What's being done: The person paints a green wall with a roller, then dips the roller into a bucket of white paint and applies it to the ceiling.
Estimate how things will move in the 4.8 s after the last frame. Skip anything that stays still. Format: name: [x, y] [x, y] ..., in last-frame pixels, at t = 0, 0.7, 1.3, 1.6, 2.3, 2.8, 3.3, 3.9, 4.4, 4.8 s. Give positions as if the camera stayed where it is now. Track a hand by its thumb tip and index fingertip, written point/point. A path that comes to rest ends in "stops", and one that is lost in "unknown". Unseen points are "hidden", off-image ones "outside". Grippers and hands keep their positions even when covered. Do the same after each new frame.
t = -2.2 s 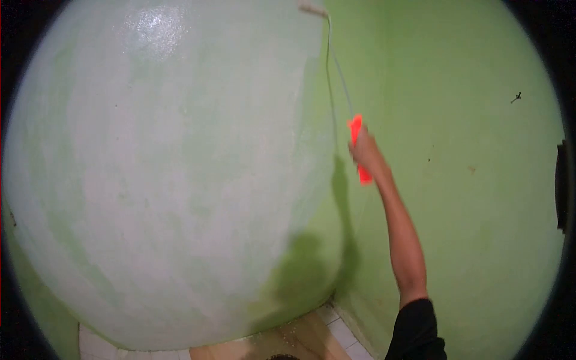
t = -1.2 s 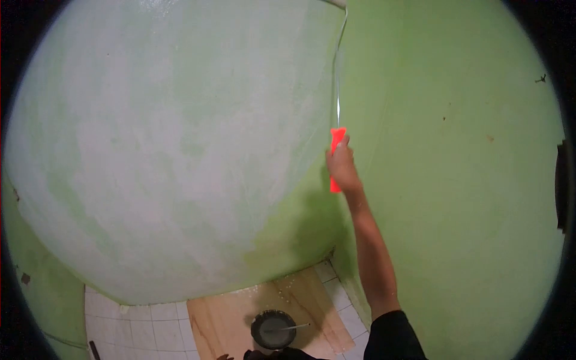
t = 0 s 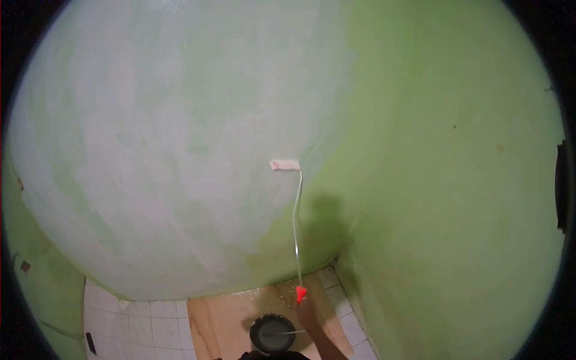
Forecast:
paint roller with orange handle: [295, 232] [310, 199] [325, 126] [290, 207] [261, 191] [244, 209] [202, 254] [225, 232] [261, 187] [250, 237]
right hand: [297, 301]/[303, 293] [308, 279]/[317, 264] [323, 207]/[339, 184] [285, 289]/[293, 275] [240, 258]/[245, 248] [221, 282]/[223, 279] [186, 316]/[191, 307] [204, 298]/[215, 289] [249, 263]/[254, 272] [244, 301]/[245, 302]

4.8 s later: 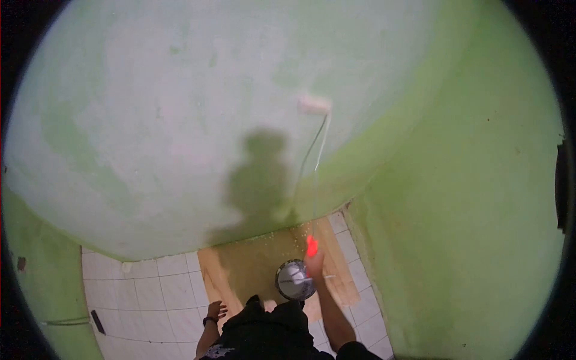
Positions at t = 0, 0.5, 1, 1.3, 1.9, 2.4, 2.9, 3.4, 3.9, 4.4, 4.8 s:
paint roller with orange handle: [316, 180] [348, 125] [323, 173] [344, 117] [325, 184] [299, 187] [317, 124] [281, 189] [313, 191] [347, 193] [359, 161]
left hand: [220, 301]/[222, 301] [216, 315]/[219, 315] [215, 314]/[216, 314] [218, 312]/[220, 312] [215, 316]/[217, 316] [213, 312]/[215, 312] [210, 319]/[214, 320] [210, 285]/[214, 282] unknown
right hand: [310, 249]/[310, 251] [327, 202]/[328, 208] [313, 244]/[315, 244] [326, 191]/[327, 196] [313, 243]/[314, 244] [291, 254]/[295, 257] [300, 216]/[303, 226] [279, 254]/[282, 251] unknown

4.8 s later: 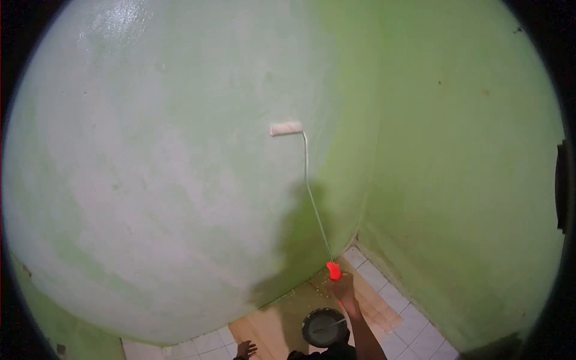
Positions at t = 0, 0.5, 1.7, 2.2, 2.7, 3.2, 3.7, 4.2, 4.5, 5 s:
paint roller with orange handle: [315, 209] [302, 168] [291, 186] [287, 184] [292, 166] [299, 162] [314, 205] [329, 233] [322, 190] [332, 235]
left hand: [248, 339]/[249, 338] [281, 343]/[282, 343] [297, 356]/[299, 358] [291, 353]/[293, 354] [292, 353]/[295, 354] [293, 355]/[295, 355] [292, 355]/[293, 356] [294, 356]/[295, 355] [297, 359]/[299, 359] [297, 349]/[298, 349]
right hand: [331, 280]/[336, 281] [332, 243]/[338, 243] [329, 252]/[332, 255] [328, 254]/[331, 255] [333, 230]/[336, 231] [343, 219]/[346, 220] [346, 259]/[351, 261] [356, 277]/[361, 278] [348, 246]/[353, 248] [358, 281]/[362, 283]

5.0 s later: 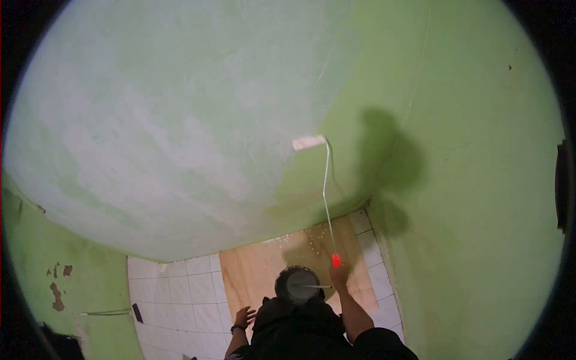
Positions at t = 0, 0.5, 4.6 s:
paint roller with orange handle: [325, 200] [349, 102] outside
left hand: [248, 307]/[251, 306] [249, 306]/[252, 306] [247, 261]/[252, 259]
right hand: [333, 262]/[338, 266] [342, 184]/[345, 189] [393, 55]/outside

